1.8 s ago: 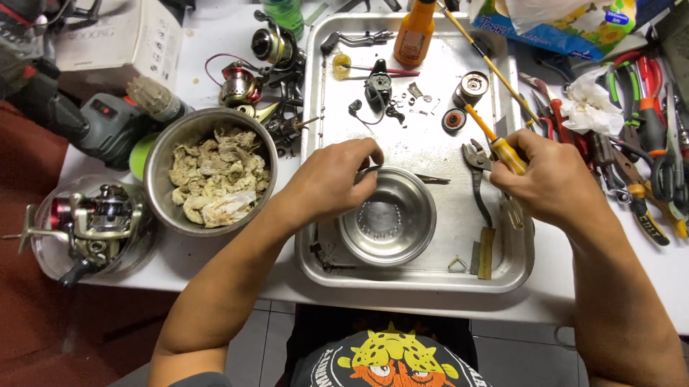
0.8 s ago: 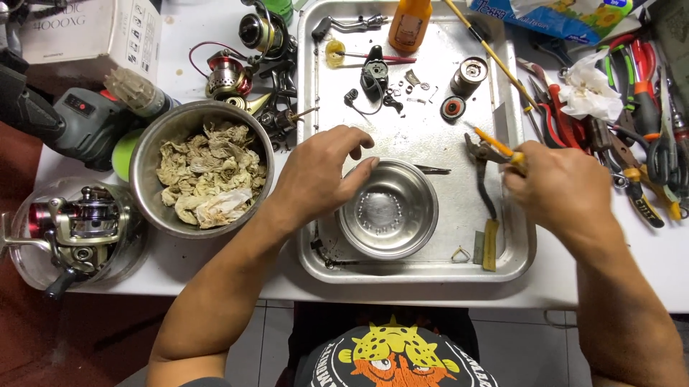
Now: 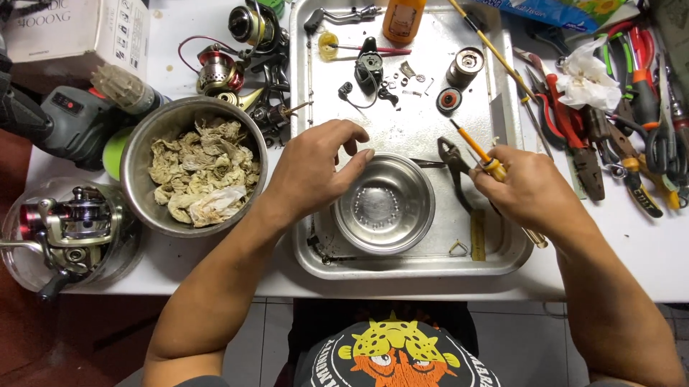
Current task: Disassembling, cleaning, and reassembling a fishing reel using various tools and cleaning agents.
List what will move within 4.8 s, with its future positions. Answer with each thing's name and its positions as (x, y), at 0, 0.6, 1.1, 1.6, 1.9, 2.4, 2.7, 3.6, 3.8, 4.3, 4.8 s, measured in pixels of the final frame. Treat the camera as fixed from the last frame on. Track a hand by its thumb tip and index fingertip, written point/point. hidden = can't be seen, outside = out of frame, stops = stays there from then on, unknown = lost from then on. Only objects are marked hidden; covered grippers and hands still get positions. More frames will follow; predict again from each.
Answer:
yellow-handled screwdriver: (488, 161) (569, 138) (602, 154) (564, 156) (492, 155) (510, 161) (497, 177) (502, 206) stops
clear-handled thin screwdriver: (533, 234) (577, 220) (624, 233) (561, 234) (530, 229) (489, 222) stops
dark metal pliers: (459, 170) (511, 138) (560, 161) stops
plastic bottle of green liquid: (271, 4) (271, 4) (271, 4) (271, 4) (271, 4) (271, 4) (271, 4) (271, 4) (271, 4) outside outside
left hand: (373, 155)/(367, 142) (373, 156)/(367, 141) (376, 157)/(368, 143) (377, 158)/(369, 144) (377, 160)/(371, 145) (378, 160)/(370, 146) (378, 161)/(370, 147) (381, 154)/(359, 156) (361, 146)/(359, 127) (339, 134)/(335, 108) (336, 125)/(334, 125)
right hand: (474, 175)/(484, 179) (533, 154)/(529, 157) (575, 163)/(581, 173) (542, 170)/(545, 166) (485, 164)/(508, 150) (499, 170)/(526, 168) (486, 183)/(509, 163) (375, 64)/(384, 42) outside outside outside

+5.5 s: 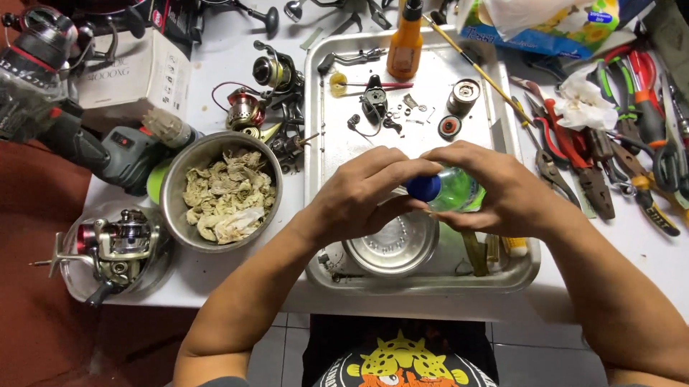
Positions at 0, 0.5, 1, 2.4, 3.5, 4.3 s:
plastic bottle of green liquid: (454, 189) (437, 174) (429, 179) (446, 181) (447, 174) (450, 172)
blue bottle cap: (422, 186) (405, 169) (393, 173) (367, 163) (375, 166) (381, 169)
left hand: (421, 209)/(432, 167) (424, 188)/(407, 154) (423, 175)/(380, 177) (375, 172)/(358, 166) (384, 175)/(370, 166) (388, 180)/(378, 167)
right hand: (436, 218)/(425, 158) (415, 189)/(422, 138) (411, 190)/(417, 141) (439, 205)/(430, 162) (430, 204)/(421, 169) (438, 201)/(421, 170)

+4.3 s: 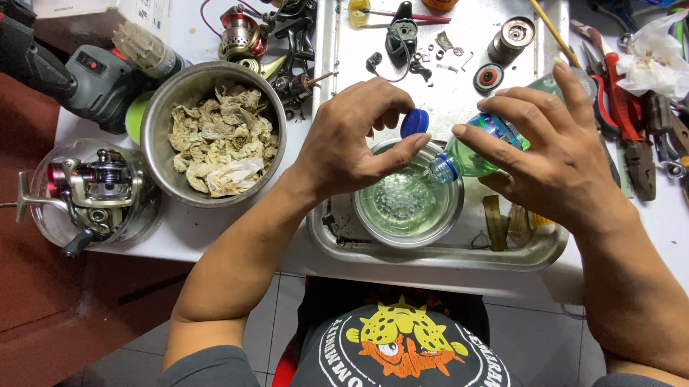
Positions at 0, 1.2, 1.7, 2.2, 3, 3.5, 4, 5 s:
plastic bottle of green liquid: (506, 134) (489, 139) (499, 145) (526, 148) hidden hidden outside outside
blue bottle cap: (415, 124) (450, 141) (481, 142) (523, 146) hidden hidden hidden hidden
left hand: (423, 138)/(410, 120) (455, 165)/(448, 124) (466, 157)/(498, 143) (486, 146)/(527, 136) (398, 120)/(406, 78) (386, 108)/(386, 79) (390, 105)/(385, 86) (380, 85)/(372, 96)
right hand: (469, 168)/(460, 129) (451, 159)/(482, 99) (471, 157)/(493, 101) (502, 182)/(516, 110) unknown

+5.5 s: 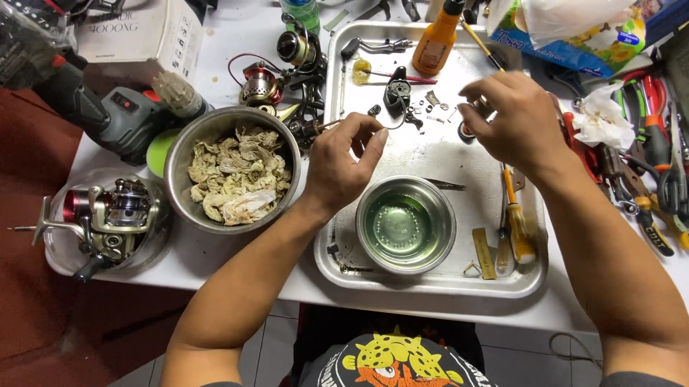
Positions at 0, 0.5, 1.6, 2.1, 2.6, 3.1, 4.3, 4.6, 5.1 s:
reel bail wire arm: (383, 120) (383, 120) (431, 151) (416, 187) (420, 206) (418, 201) (389, 161) (391, 162) (382, 156)
left hand: (384, 136)/(381, 137) (373, 128)/(370, 121) (402, 142)/(396, 124) (418, 162)/(419, 167) (434, 180)/(434, 190) (427, 181)/(432, 185) (401, 143)/(400, 147) (398, 146)/(398, 152) (397, 145)/(399, 144)
right hand: (460, 108)/(465, 100) (427, 91)/(413, 79) (450, 164)/(447, 163) (460, 201)/(442, 191) (446, 190)/(449, 164) (437, 186)/(440, 177) (513, 249)/(504, 235) (502, 250)/(496, 252) (505, 268)/(494, 261)

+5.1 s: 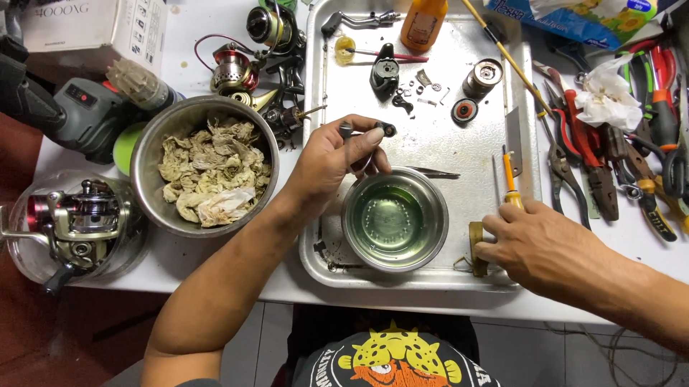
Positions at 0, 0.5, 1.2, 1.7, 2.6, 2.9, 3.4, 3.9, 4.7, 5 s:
clear-handled thin screwdriver: hidden (494, 248) (505, 132) (524, 117) (520, 58) (508, 63) (491, 67) (482, 72) (483, 77) (489, 76)
reel bail wire arm: (368, 144) (384, 146) (386, 149) (385, 151) (403, 117) (403, 120) (397, 129) (389, 136) stops
left hand: (380, 135)/(383, 134) (381, 139)/(384, 133) (382, 139)/(385, 136) (383, 146)/(394, 137) (400, 106)/(403, 113) (400, 113)/(400, 123) (395, 115)/(398, 125) (396, 116)/(399, 124) (392, 115)/(396, 122) (391, 117)/(395, 128)
right hand: (499, 259)/(488, 252) (505, 255)/(487, 240) (532, 120)/(535, 111) (500, 119)/(494, 128) (484, 72)/(480, 77) (474, 83)/(459, 92) (464, 86)/(449, 99) (451, 97)/(439, 108) (462, 94)/(448, 106) (470, 90)/(454, 99)

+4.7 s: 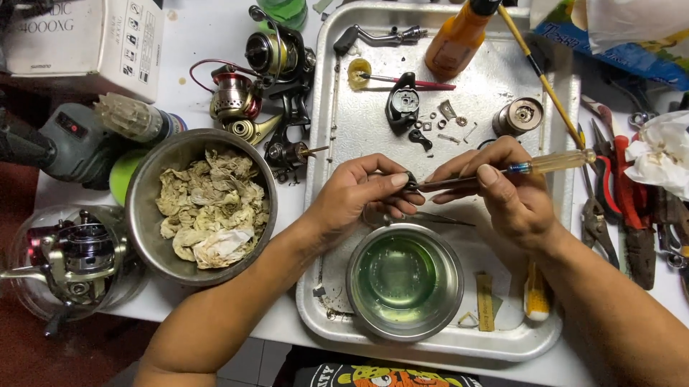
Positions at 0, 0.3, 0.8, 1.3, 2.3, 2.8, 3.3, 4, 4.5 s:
clear-handled thin screwdriver: (515, 169) (524, 168) (514, 176) (512, 181) (515, 179) (523, 168) (533, 205) (487, 250) (487, 250)
dark metal pliers: (595, 226) (595, 226) (595, 226) (595, 226) (595, 226) (595, 226) (595, 226) (595, 226) (594, 251)
left hand: (403, 178)/(408, 179) (403, 180)/(407, 186) (402, 180)/(401, 187) (402, 180)/(397, 188) (403, 181)/(401, 187) (400, 179)/(400, 184) (393, 171)/(391, 176) (397, 180)/(396, 185) (396, 178)/(392, 180)
right hand: (488, 168)/(470, 172) (498, 168)/(478, 168) (482, 176)/(467, 178) (478, 183)/(461, 184) (481, 183)/(464, 183) (494, 169)/(472, 172) (513, 239)/(517, 232) (629, 238)/(661, 231) (576, 254)/(590, 240)

